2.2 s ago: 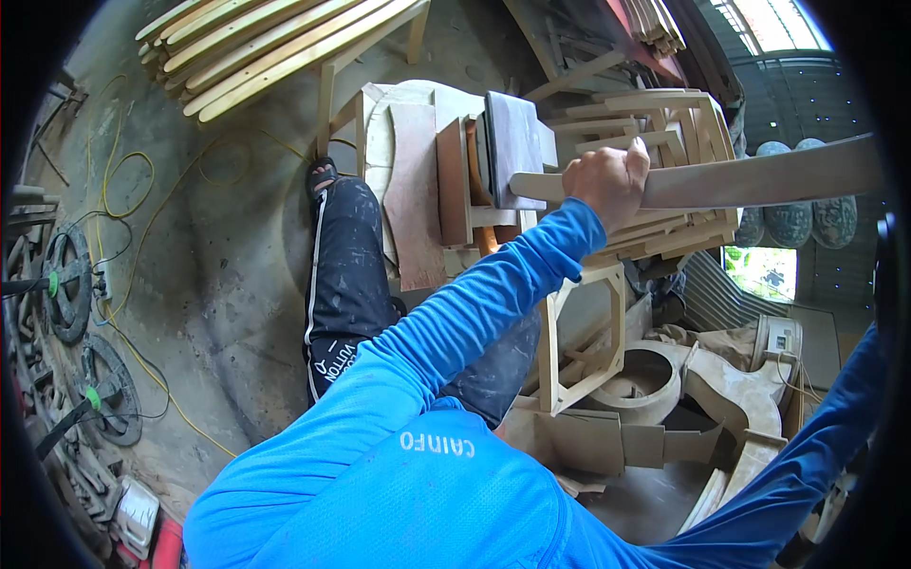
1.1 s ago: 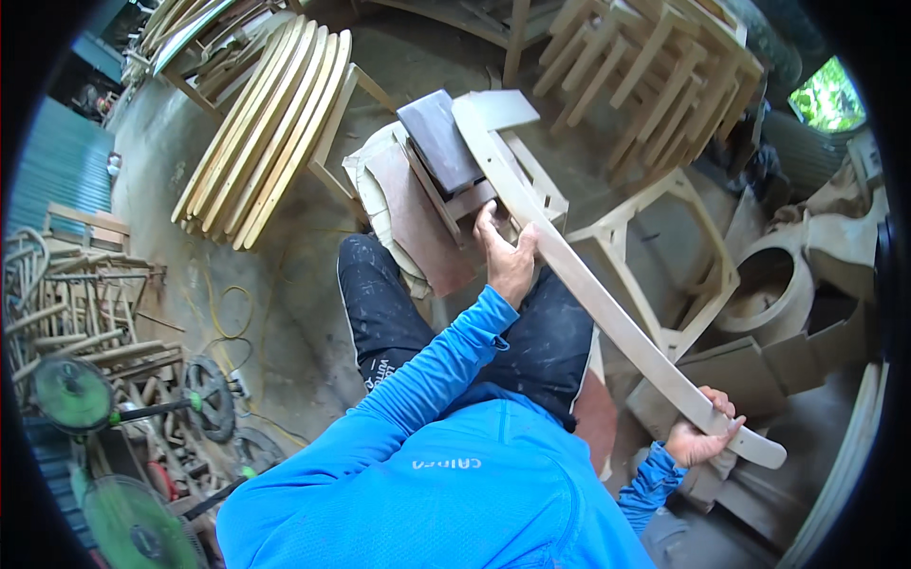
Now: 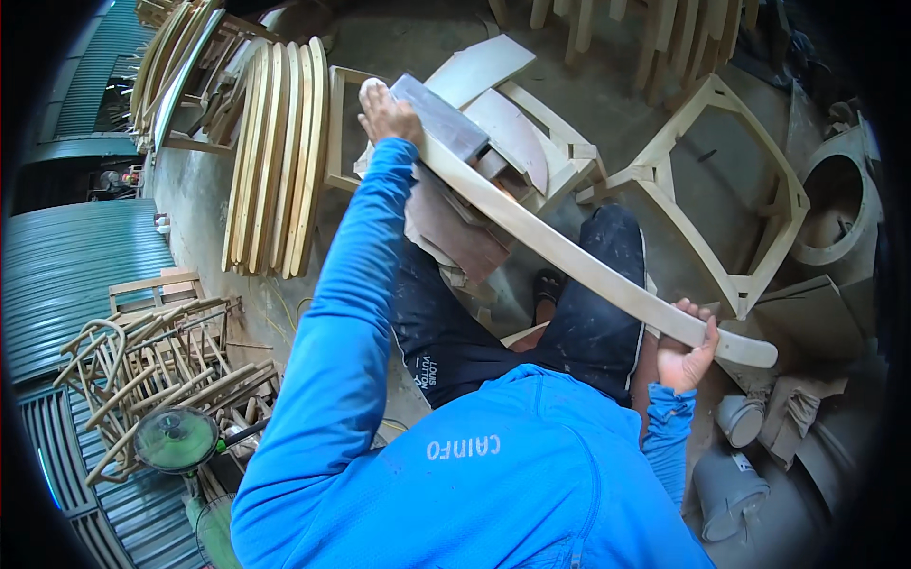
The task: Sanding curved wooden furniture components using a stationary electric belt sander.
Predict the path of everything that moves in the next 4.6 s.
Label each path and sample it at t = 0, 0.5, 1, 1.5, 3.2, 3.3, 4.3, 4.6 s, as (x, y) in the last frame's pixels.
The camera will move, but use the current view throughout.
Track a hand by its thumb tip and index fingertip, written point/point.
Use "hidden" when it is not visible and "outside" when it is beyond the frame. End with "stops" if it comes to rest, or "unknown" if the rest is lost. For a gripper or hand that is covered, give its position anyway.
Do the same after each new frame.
long curved wooden slat: (541, 239) (549, 268) (484, 229) (516, 251) (392, 59) (403, 42) (364, 95) (338, 63)
left hand: (402, 99)/(378, 82) (462, 140)/(430, 110) (391, 74)/(374, 56) (452, 145)/(421, 115) (393, 26)/(369, 22) (370, 35)/(349, 40) (374, 76)/(342, 70) (365, 70)/(348, 39)
right hand: (720, 325)/(710, 316) (784, 407)/(777, 409) (666, 400)/(679, 376) (668, 413)/(683, 379) (468, 161)/(468, 122) (417, 135)/(420, 99) (464, 247)/(468, 207) (531, 252)/(530, 207)

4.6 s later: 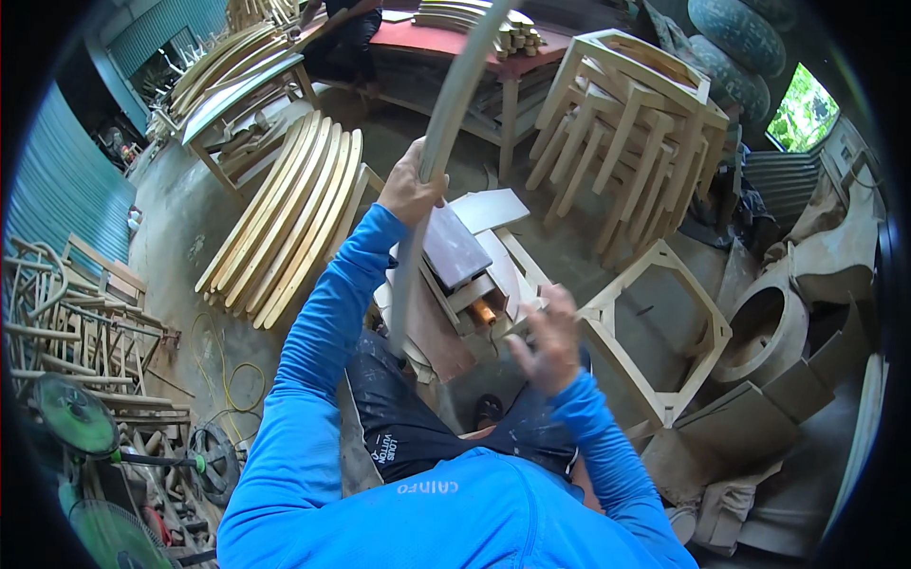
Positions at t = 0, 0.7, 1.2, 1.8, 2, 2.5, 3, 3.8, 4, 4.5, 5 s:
long curved wooden slat: (431, 164) (523, 361) (502, 353) (502, 363) (487, 327) (498, 336) (464, 274) (452, 243) (437, 221) (412, 171) (403, 154)
left hand: (448, 178)/(444, 150) (519, 354)/(545, 326) (464, 258)/(444, 227) (470, 272)/(450, 239) (450, 238)/(432, 208) (475, 263)/(454, 231) (443, 203)/(423, 183) unknown
right hand: (514, 343)/(525, 306) (595, 489)/(609, 477) (607, 480)/(623, 466) (628, 509)/(649, 493) (619, 482)/(639, 466) (632, 485)/(644, 475) (562, 423)/(582, 408) (533, 386)/(547, 348) (511, 347)/(519, 309) (461, 282)/(473, 251) (427, 228)/(444, 205)

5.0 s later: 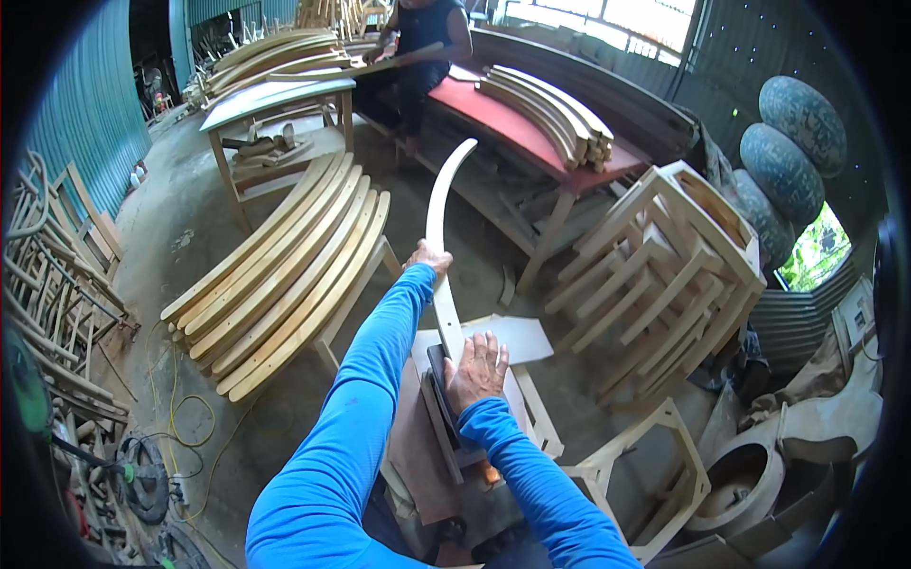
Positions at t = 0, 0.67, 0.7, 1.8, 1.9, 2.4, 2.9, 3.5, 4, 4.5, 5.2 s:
long curved wooden slat: (436, 259) (453, 331) (454, 341) (399, 521) (389, 524) (412, 525) (436, 537) (496, 500) (515, 513) (557, 510) (515, 460)
left hand: (443, 257)/(421, 248) (464, 338)/(433, 302) (468, 351)/(437, 313) (309, 450)/(318, 447) (291, 450)/(302, 447) (297, 433)/(306, 443) (300, 440)/(309, 446) (527, 521)/(500, 493) outside/(569, 568) (561, 487)/(546, 440) (482, 452)/(442, 412)
right hand: (446, 364)/(471, 341) (484, 464)/(507, 437) (489, 477)/(512, 450) outside/(615, 562) outside/(611, 559) outside/(625, 537) (634, 558)/(632, 526) outside/(631, 568) outside outside outside/(580, 559)

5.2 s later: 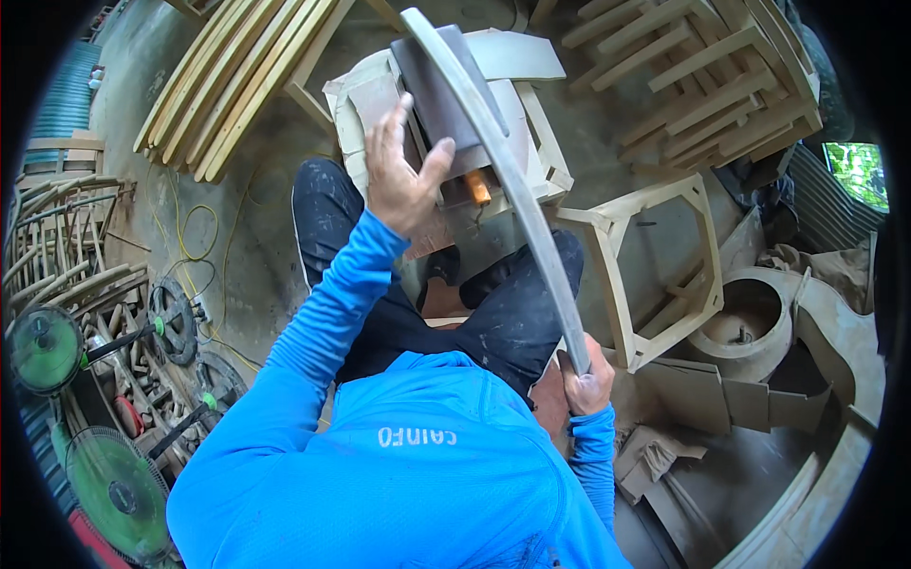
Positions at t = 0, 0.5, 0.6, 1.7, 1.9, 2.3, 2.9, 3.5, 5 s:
long curved wooden slat: (512, 182) (503, 185) (511, 181) (498, 164) (500, 201) (538, 246) (595, 278) (556, 256) (450, 85)
left hand: (455, 149)/(404, 100) (511, 209)/(451, 138) (518, 215)/(467, 143) (523, 238)/(482, 184) (537, 237)/(538, 227) (507, 179)/(559, 190) (550, 176)/(507, 101) (473, 57)/(456, 17) outside
right hand: (560, 353)/(578, 332) (537, 380)/(553, 357) (536, 389)/(552, 361) (556, 351)/(565, 331) (555, 387)/(583, 353) (698, 480)/(696, 471) outside/(684, 564) (649, 518)/(662, 494) (534, 358)/(552, 313)

